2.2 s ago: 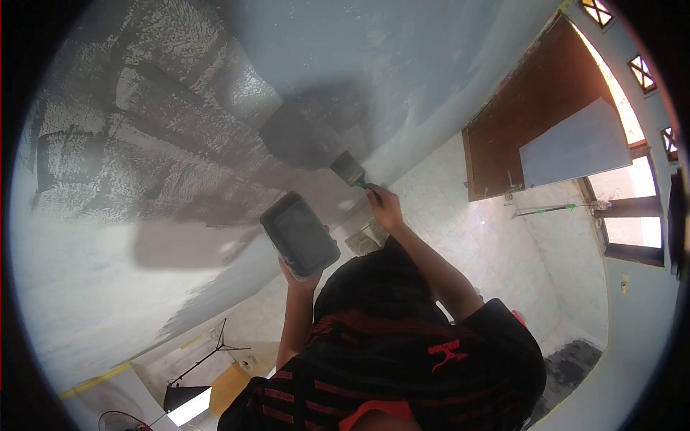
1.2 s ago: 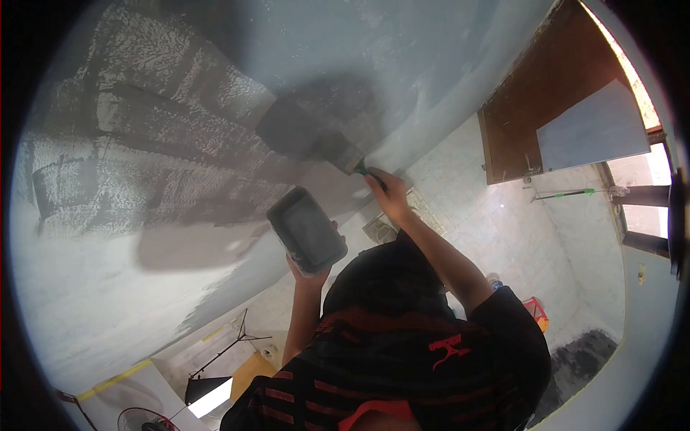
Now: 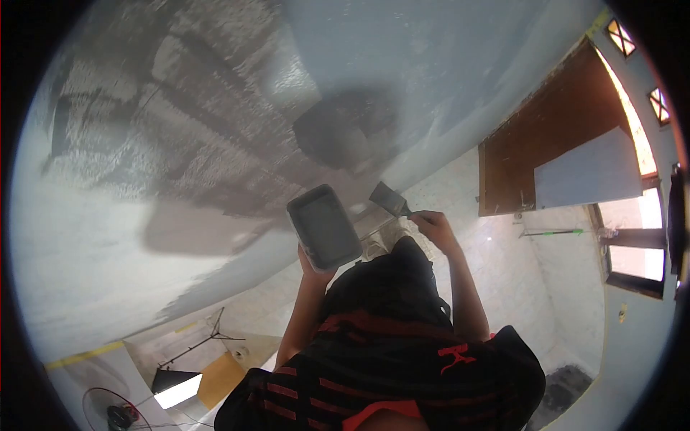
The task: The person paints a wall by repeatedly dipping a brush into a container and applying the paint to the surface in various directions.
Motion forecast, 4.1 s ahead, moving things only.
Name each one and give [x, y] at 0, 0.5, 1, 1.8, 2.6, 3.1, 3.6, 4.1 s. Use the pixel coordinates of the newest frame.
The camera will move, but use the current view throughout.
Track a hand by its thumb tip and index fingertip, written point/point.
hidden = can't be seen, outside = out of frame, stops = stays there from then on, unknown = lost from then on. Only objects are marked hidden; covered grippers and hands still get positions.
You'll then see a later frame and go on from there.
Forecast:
rectangular plastic paint container: [323, 227] [351, 224] [353, 225] [336, 221] [319, 225] [322, 223] [311, 228] [318, 228]
green-handled paintbrush: [399, 207] [365, 222] [369, 207] [361, 201] [374, 196] [370, 221] [383, 205] [378, 185]
left hand: [301, 232]/[325, 216] [326, 218]/[352, 206] [331, 216]/[354, 205] [314, 219]/[331, 205] [302, 227]/[318, 212] [302, 225]/[319, 210] [293, 236]/[306, 220] [299, 235]/[316, 219]
right hand: [412, 217]/[410, 220] [379, 223]/[392, 215] [382, 209]/[396, 203] [377, 195]/[390, 185] [394, 196]/[400, 184] [382, 212]/[397, 225] [396, 204]/[406, 217] [387, 193]/[389, 207]

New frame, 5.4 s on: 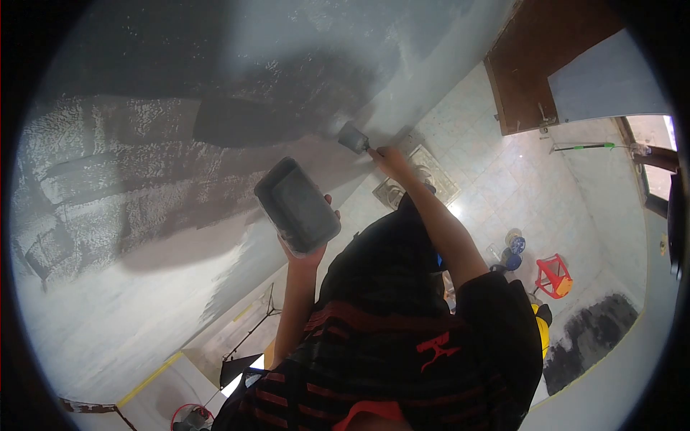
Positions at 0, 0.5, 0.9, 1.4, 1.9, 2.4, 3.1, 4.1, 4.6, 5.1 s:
rectangular plastic paint container: [296, 206] [296, 208] [295, 210] [300, 208] [298, 212] [299, 214] [276, 229] stops
green-handled paintbrush: [361, 143] [339, 142] [348, 149] [358, 134] [344, 138] [354, 145] [316, 165] [264, 180] [288, 162] [221, 175]
left hand: [279, 213]/[300, 186] [280, 215]/[299, 189] [279, 217]/[298, 190] [284, 213]/[304, 189] [283, 219]/[302, 193] [284, 220]/[302, 195] [263, 240]/[275, 215] [265, 249]/[269, 231] stops
right hand: [367, 152]/[375, 161] [344, 148]/[352, 157] [359, 156]/[367, 167] [362, 140]/[368, 150] [356, 145]/[365, 159] [362, 151]/[369, 162] [334, 171]/[336, 187] [278, 200]/[290, 208] [299, 174]/[313, 183] [233, 191]/[255, 192]

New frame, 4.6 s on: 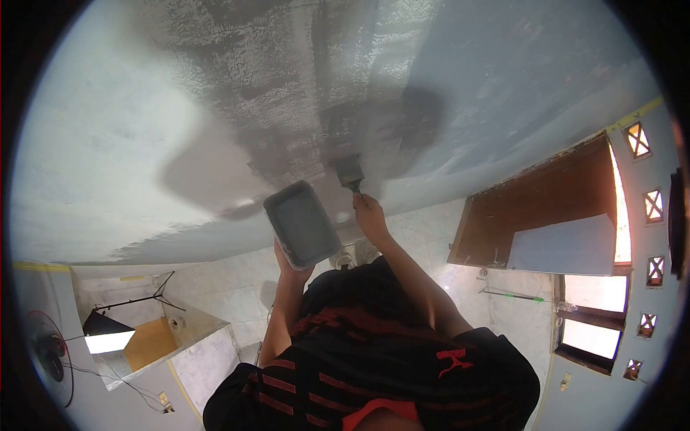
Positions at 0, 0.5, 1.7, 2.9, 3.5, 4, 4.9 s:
rectangular plastic paint container: [302, 224] [302, 222] [299, 218] [312, 215] [308, 224] [330, 222] [339, 206]
green-handled paintbrush: [351, 179] [347, 147] [352, 174] [369, 155] [376, 195] [366, 199] [390, 162]
left hand: [281, 229]/[296, 216] [279, 227]/[296, 214] [278, 222]/[293, 209] [290, 218]/[307, 205] [286, 227]/[301, 214] [306, 220]/[327, 210] [314, 204]/[335, 196]
right hand: [356, 193]/[356, 207] [351, 167]/[354, 180] [359, 190]/[362, 209] [382, 179]/[381, 199] [389, 210]/[380, 220] [390, 209]/[388, 201] [397, 177]/[388, 188]

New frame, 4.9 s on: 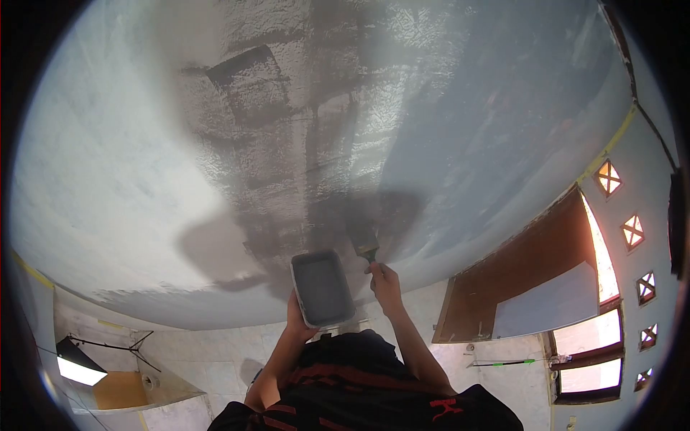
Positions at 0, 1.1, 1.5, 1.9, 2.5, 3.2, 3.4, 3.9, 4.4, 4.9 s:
rectangular plastic paint container: [322, 288] [323, 292] [321, 295] [317, 297] [310, 294] [323, 289] [321, 291] [325, 289] [325, 291] [338, 291]
green-handled paintbrush: [368, 249] [371, 243] [369, 263] [368, 250] [373, 271] [388, 213] [401, 195] [397, 219] [375, 233] [365, 297]
left hand: [300, 285]/[319, 278] [300, 288]/[321, 280] [297, 291]/[318, 283] [295, 293]/[316, 285] [288, 292]/[308, 285] [300, 285]/[323, 278] [299, 287]/[322, 280] [302, 286]/[324, 278] [299, 288]/[322, 280] [320, 284]/[340, 281]
right hand: [374, 263]/[366, 272] [378, 253]/[369, 265] [377, 276]/[371, 286] [375, 264]/[368, 275] [376, 283]/[369, 296] [395, 238]/[385, 233] [413, 224]/[415, 212] [412, 246]/[416, 233] [393, 252]/[397, 249] [382, 304]/[383, 299]

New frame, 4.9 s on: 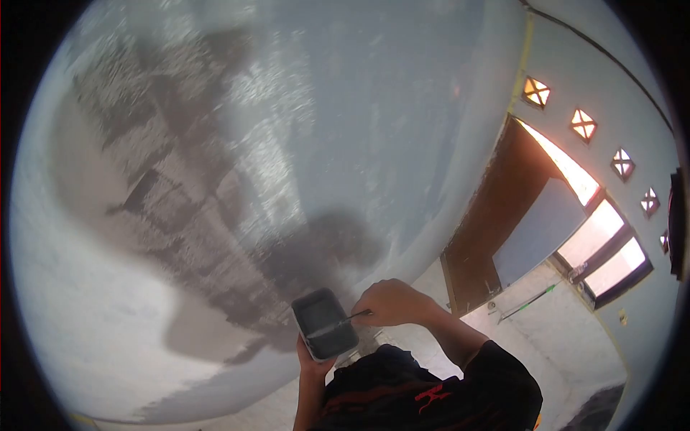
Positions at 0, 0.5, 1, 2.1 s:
rectangular plastic paint container: [325, 324] [345, 306] [358, 282] [331, 299]
green-handled paintbrush: [342, 321] [368, 302] [382, 270] [364, 255]
left hand: [307, 325]/[321, 315] [328, 306]/[347, 296] [338, 282]/[358, 270] [313, 305]/[323, 291]
right hand: [358, 321]/[360, 316] [386, 302]/[386, 297] [405, 266]/[399, 260] [389, 246]/[375, 239]

